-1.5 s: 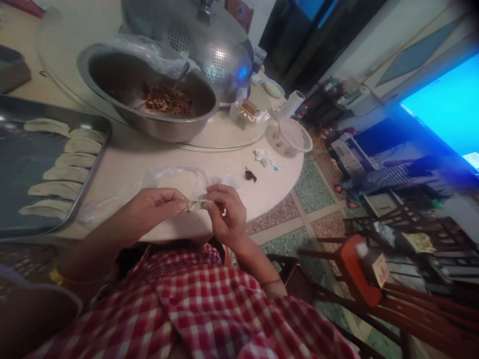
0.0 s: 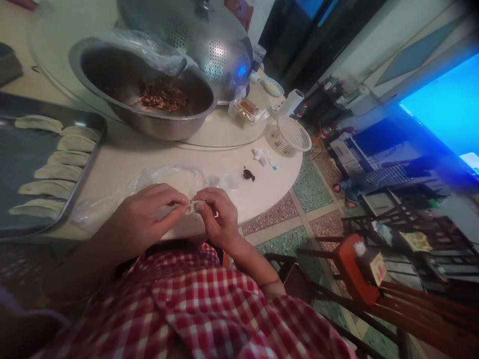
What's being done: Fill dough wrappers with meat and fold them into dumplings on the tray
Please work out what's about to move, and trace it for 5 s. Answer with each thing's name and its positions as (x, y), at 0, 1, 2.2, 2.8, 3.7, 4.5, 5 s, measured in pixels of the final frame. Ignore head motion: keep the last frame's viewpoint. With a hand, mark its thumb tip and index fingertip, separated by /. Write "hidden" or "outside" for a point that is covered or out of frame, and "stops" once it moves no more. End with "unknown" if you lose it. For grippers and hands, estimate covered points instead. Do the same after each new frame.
right hand: (198, 204)/(192, 204) (205, 200)/(198, 200) (204, 199)/(197, 199) (201, 200)/(193, 200) (197, 204)/(189, 203) (186, 212)/(181, 200) (189, 210)/(184, 199)

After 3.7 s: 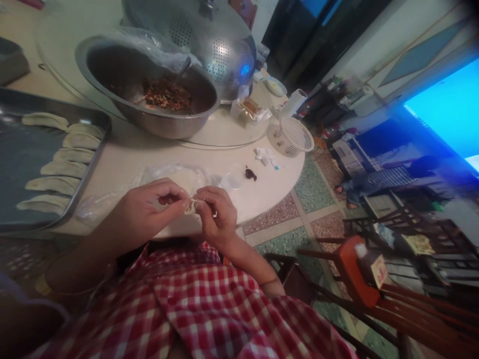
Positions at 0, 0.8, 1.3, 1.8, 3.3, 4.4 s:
left hand: (186, 200)/(184, 204) (180, 207)/(181, 203) (179, 206)/(179, 210) (180, 205)/(181, 208) (179, 206)/(179, 207) (172, 207)/(175, 211)
right hand: (199, 202)/(192, 201) (189, 210)/(184, 198) (192, 208)/(187, 197) (191, 207)/(188, 197) (188, 209)/(185, 203) (188, 216)/(180, 206)

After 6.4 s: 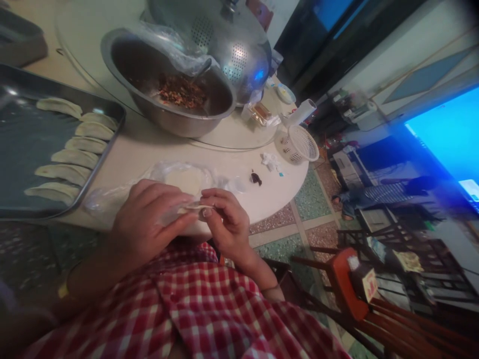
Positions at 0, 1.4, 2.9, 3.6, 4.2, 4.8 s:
filled dough dumpling: (194, 209) (195, 204) (198, 203) (196, 203) (194, 202) (199, 201)
left hand: (193, 211)/(193, 203) (198, 200)/(195, 191) unknown
right hand: (204, 211)/(198, 207) (213, 208)/(205, 188) (208, 218)/(199, 206) (208, 221)/(199, 202) (200, 221)/(195, 197) (215, 222)/(206, 200)

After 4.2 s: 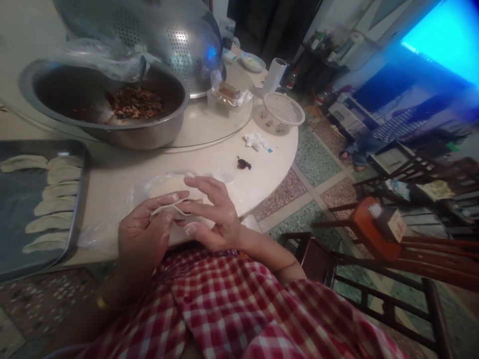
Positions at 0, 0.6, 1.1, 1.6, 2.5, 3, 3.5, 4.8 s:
filled dough dumpling: (171, 211) (176, 209) (175, 210) (183, 210) (182, 210) (178, 218) (184, 203) (189, 203)
left hand: (180, 211)/(171, 203) (176, 210)/(166, 204) (177, 211)/(173, 204) (180, 212)/(171, 207) (189, 209)/(177, 210) (181, 205)/(184, 204) unknown
right hand: (182, 227)/(172, 206) (198, 223)/(184, 205) (197, 225)/(186, 207) (202, 214)/(191, 202) (191, 205)/(184, 208) (193, 206)/(180, 201) (200, 199)/(194, 196) (202, 199)/(192, 202)

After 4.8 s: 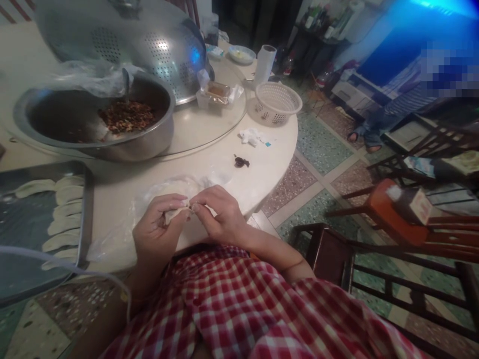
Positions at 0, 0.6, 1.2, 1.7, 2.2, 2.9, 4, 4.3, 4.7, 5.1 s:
filled dough dumpling: (182, 210) (185, 210) (193, 211) (194, 207) (189, 208) (203, 209) (218, 231) (220, 233) (221, 235) (217, 230)
left hand: (186, 208)/(185, 208) (181, 203)/(180, 205) (190, 206)/(189, 206) (197, 208)/(194, 207) (193, 205)/(193, 202) (194, 206)/(195, 207) (220, 232)/(221, 231) (222, 237)/(222, 230) (227, 240)/(225, 228) (215, 229)/(217, 232)
right hand: (194, 205)/(186, 209) (198, 210)/(194, 205) (203, 206)/(200, 210) (202, 199)/(201, 209) (203, 209)/(192, 208) (210, 209)/(202, 202) (211, 195)/(183, 194) (210, 197)/(184, 195) (213, 193)/(187, 195) (214, 196)/(194, 193)

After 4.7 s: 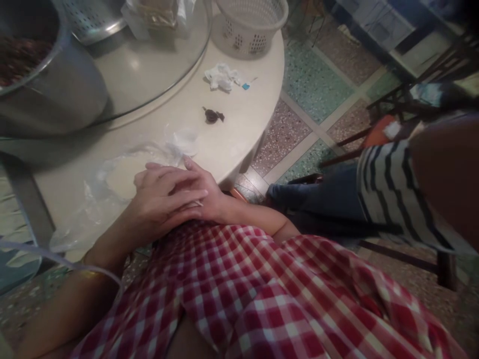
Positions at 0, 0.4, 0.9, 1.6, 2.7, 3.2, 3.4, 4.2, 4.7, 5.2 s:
filled dough dumpling: (195, 204) (190, 200) (192, 201) (184, 202) (182, 204) (188, 206) (187, 208) (188, 208) (191, 206) (190, 199)
left hand: (200, 208)/(198, 197) (186, 200)/(188, 202) (192, 200)/(194, 201) (181, 206)/(179, 192) (178, 203)/(175, 196) (183, 206)/(186, 199) (181, 207)/(187, 205) (202, 214)/(205, 215) (182, 206)/(188, 202) (178, 201)/(180, 190)
right hand: (178, 159)/(139, 167) (180, 163)/(148, 163) (180, 164)/(148, 166) (190, 162)/(152, 160) (190, 162)/(153, 160) (185, 172)/(146, 169) (183, 172)/(147, 169) unknown

